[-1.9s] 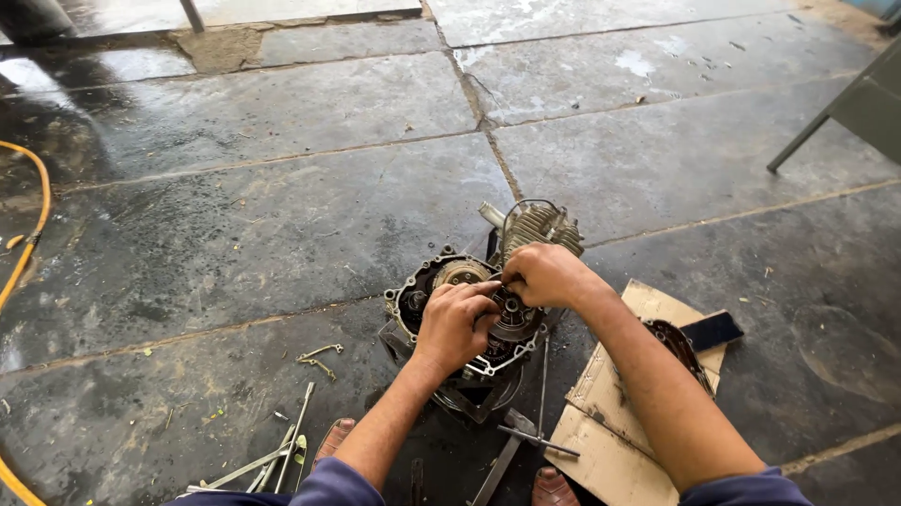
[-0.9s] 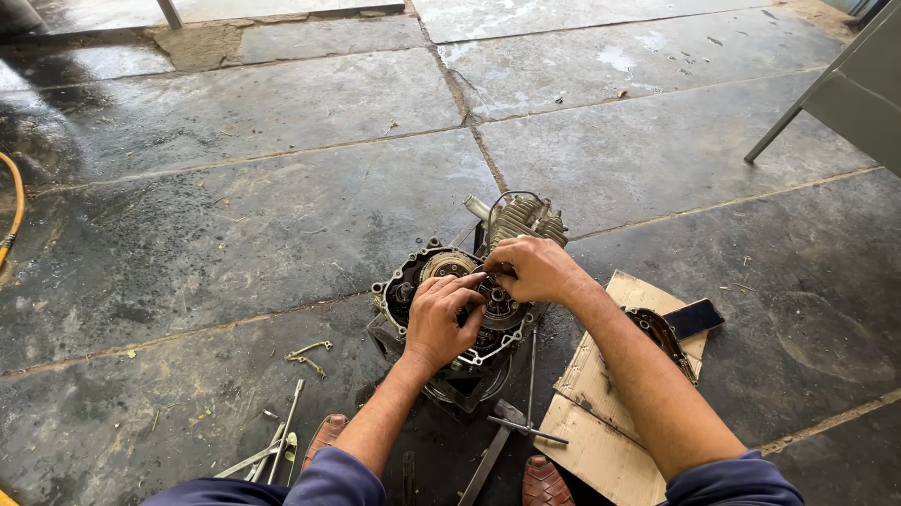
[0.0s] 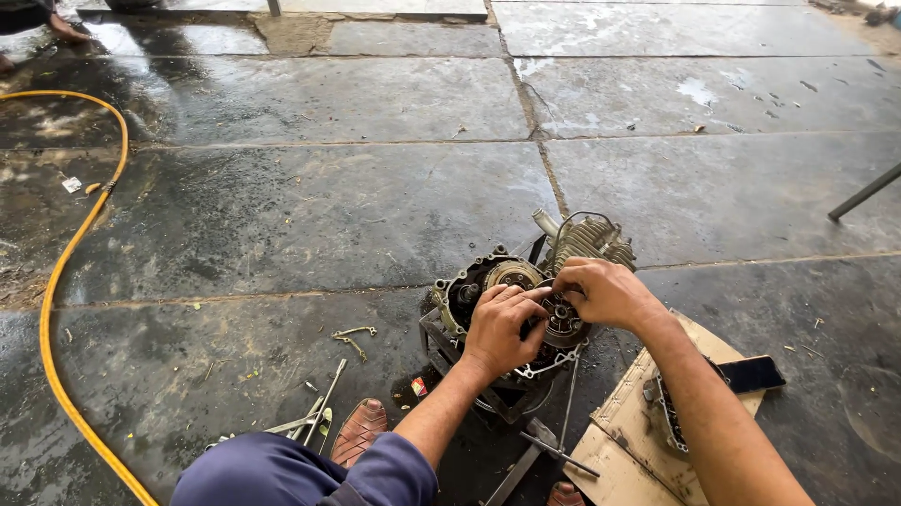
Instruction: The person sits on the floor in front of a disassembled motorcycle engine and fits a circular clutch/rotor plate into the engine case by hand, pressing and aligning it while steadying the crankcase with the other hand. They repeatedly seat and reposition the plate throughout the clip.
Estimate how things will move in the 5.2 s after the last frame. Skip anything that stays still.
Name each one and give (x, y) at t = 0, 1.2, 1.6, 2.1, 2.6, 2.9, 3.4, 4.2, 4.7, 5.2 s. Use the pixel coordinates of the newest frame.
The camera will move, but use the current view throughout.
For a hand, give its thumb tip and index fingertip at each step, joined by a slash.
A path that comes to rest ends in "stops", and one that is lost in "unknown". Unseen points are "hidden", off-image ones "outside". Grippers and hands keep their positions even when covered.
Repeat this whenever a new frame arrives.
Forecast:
right hand: (567, 298)/(561, 290) (565, 293)/(561, 281) (563, 295)/(564, 285) (570, 297)/(562, 292) (563, 299)/(563, 292) (561, 301)/(567, 291) (565, 300)/(574, 295) stops

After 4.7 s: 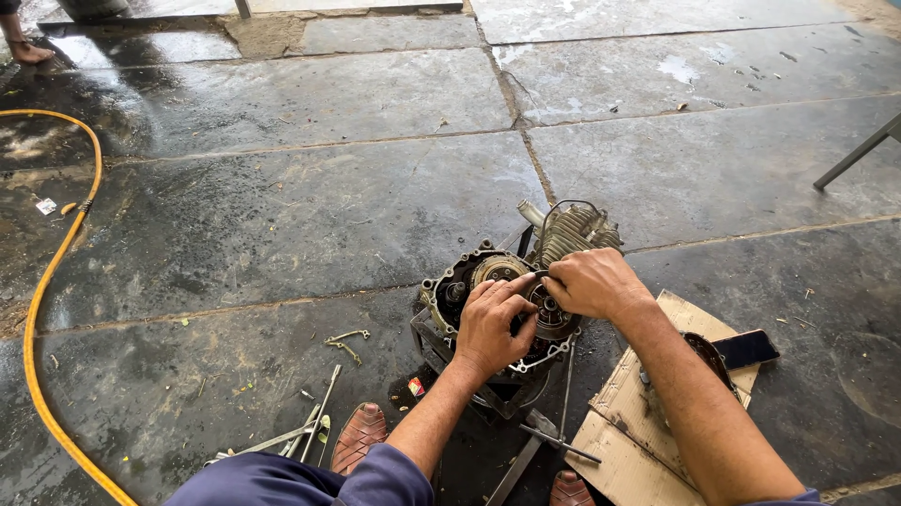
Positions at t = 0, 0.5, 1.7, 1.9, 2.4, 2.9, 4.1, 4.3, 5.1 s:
left hand: (531, 316)/(529, 313) (530, 316)/(529, 311) (537, 317)/(532, 312) (542, 325)/(534, 313) (538, 326)/(530, 318) (535, 324)/(526, 317) (492, 357)/(526, 319) (488, 361)/(527, 320) (465, 379)/(529, 326)
right hand: (546, 281)/(568, 286) (547, 282)/(566, 283) (555, 283)/(564, 280) (552, 280)/(570, 283) (545, 292)/(559, 292) (544, 291)/(550, 282) (542, 294)/(553, 293) (546, 295)/(548, 285) (543, 296)/(553, 293)

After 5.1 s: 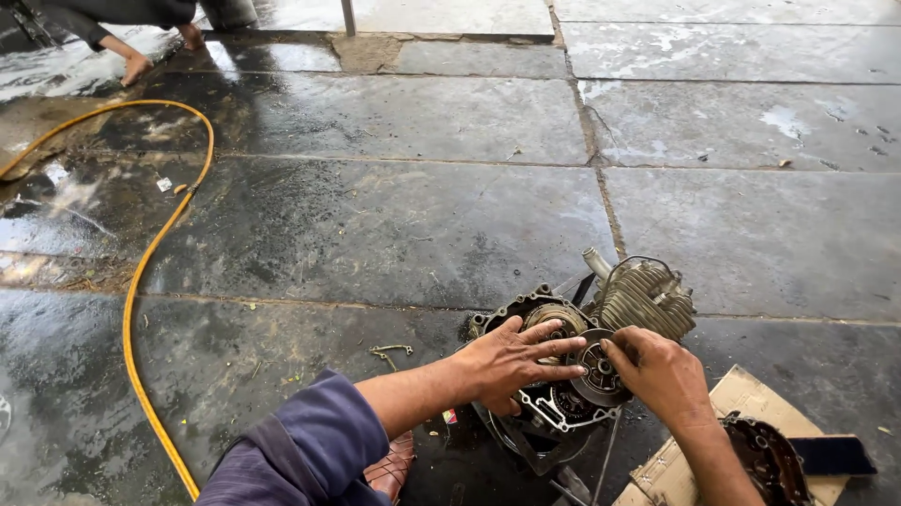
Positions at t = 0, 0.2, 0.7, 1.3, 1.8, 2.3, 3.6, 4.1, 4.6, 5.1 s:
left hand: (508, 413)/(585, 372) (503, 414)/(582, 371) (503, 417)/(584, 375) (502, 410)/(585, 369) (505, 406)/(587, 370) (503, 408)/(588, 373) (496, 398)/(577, 340) stops
right hand: (605, 342)/(615, 339) (605, 346)/(619, 350) (612, 347)/(618, 344) (616, 365)/(631, 367) (622, 379)/(634, 384) (611, 367)/(623, 364) (588, 374)/(594, 366) stops

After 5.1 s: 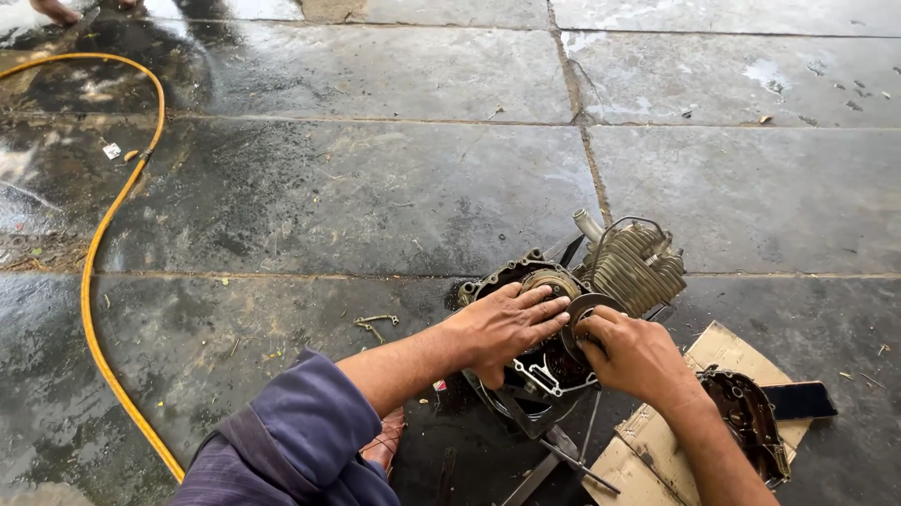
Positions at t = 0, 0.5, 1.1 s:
left hand: (488, 376)/(564, 311) (487, 376)/(565, 313) (560, 345)/(575, 273)

